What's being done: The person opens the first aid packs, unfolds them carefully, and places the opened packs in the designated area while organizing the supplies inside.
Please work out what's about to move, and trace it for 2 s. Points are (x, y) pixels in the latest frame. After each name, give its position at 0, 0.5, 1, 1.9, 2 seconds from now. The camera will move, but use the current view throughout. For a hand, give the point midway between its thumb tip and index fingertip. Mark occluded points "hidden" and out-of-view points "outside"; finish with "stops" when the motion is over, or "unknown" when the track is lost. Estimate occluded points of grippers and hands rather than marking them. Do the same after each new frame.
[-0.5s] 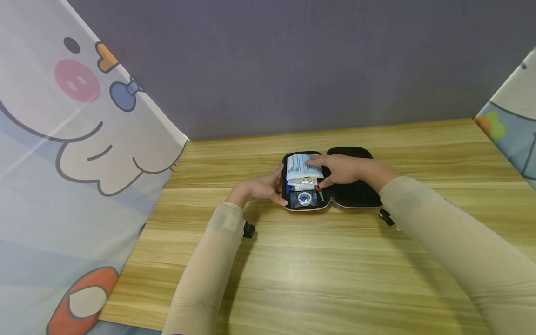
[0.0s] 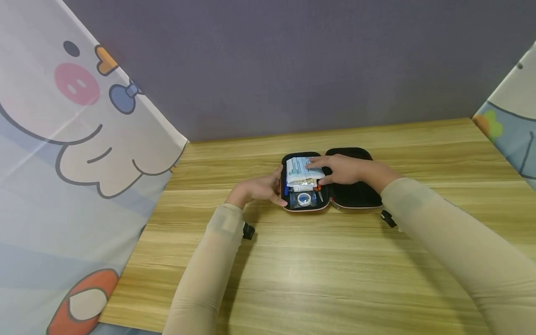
white and teal gauze packet: (304, 168) (308, 159) (340, 132) (379, 162) (376, 163)
right hand: (313, 175) (319, 156) (351, 131) (388, 145) (386, 146)

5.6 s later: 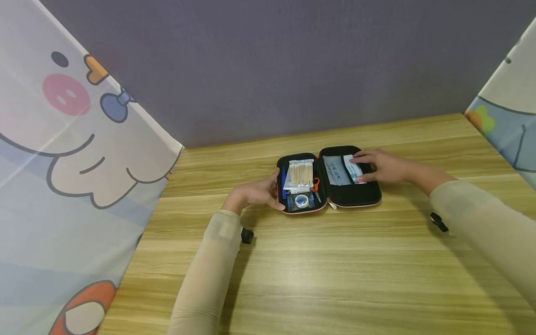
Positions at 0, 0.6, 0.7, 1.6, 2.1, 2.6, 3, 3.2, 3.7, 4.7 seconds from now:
right hand: (357, 172) (357, 171) (357, 171) (358, 167) (347, 150) (319, 152) (307, 172) (307, 169) (304, 173) (309, 161)

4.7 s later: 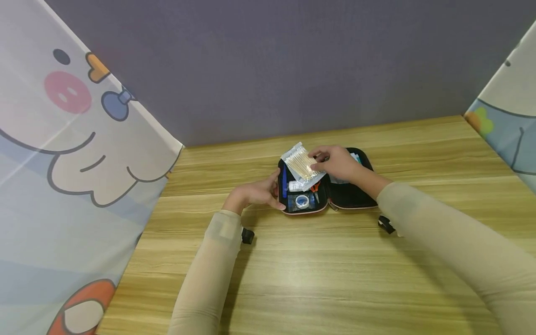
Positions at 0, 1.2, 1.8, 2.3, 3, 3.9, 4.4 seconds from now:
clear packet of cotton swabs: (303, 166) (359, 153) (370, 168) (363, 170) (351, 172) (346, 171) (345, 170)
right hand: (310, 162) (370, 151) (381, 167) (372, 170) (360, 171) (356, 167) (354, 168)

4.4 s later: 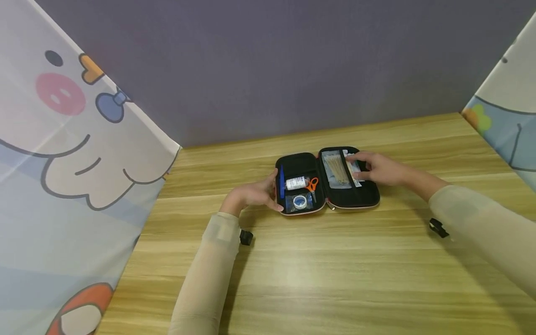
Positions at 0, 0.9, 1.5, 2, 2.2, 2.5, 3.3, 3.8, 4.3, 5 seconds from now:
tape roll in clear wrapper: (300, 202) (300, 202) (300, 202) (300, 202) (300, 202) (300, 201) (300, 200) (300, 196) (302, 189) (352, 171)
right hand: (352, 167) (355, 157) (326, 158) (304, 186) (302, 194) (300, 201) (303, 203) (302, 200) (305, 191) (357, 173)

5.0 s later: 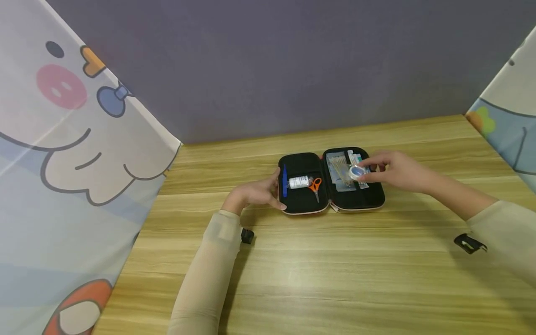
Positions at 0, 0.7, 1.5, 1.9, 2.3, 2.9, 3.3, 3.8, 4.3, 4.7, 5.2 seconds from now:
tape roll in clear wrapper: (357, 172) (378, 183) (371, 190) (364, 194) (358, 194) (355, 195) stops
right hand: (362, 174) (385, 186) (377, 193) (369, 198) (368, 195) (370, 191) (370, 194) (366, 197) (366, 197) (364, 186) (348, 157)

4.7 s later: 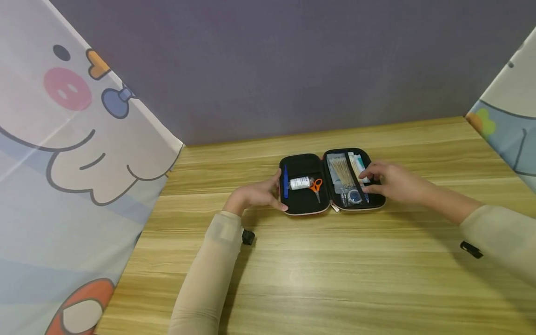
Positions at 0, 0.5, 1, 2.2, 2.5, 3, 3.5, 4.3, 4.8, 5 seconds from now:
small wrapped white bandage roll: (301, 183) (301, 183) (301, 183) (301, 183) (301, 183) (302, 183) (303, 182) (313, 179) (305, 180) (304, 176)
right hand: (365, 186) (348, 158) (320, 166) (305, 182) (305, 183) (306, 183) (307, 182) (319, 180) (310, 183) (310, 182)

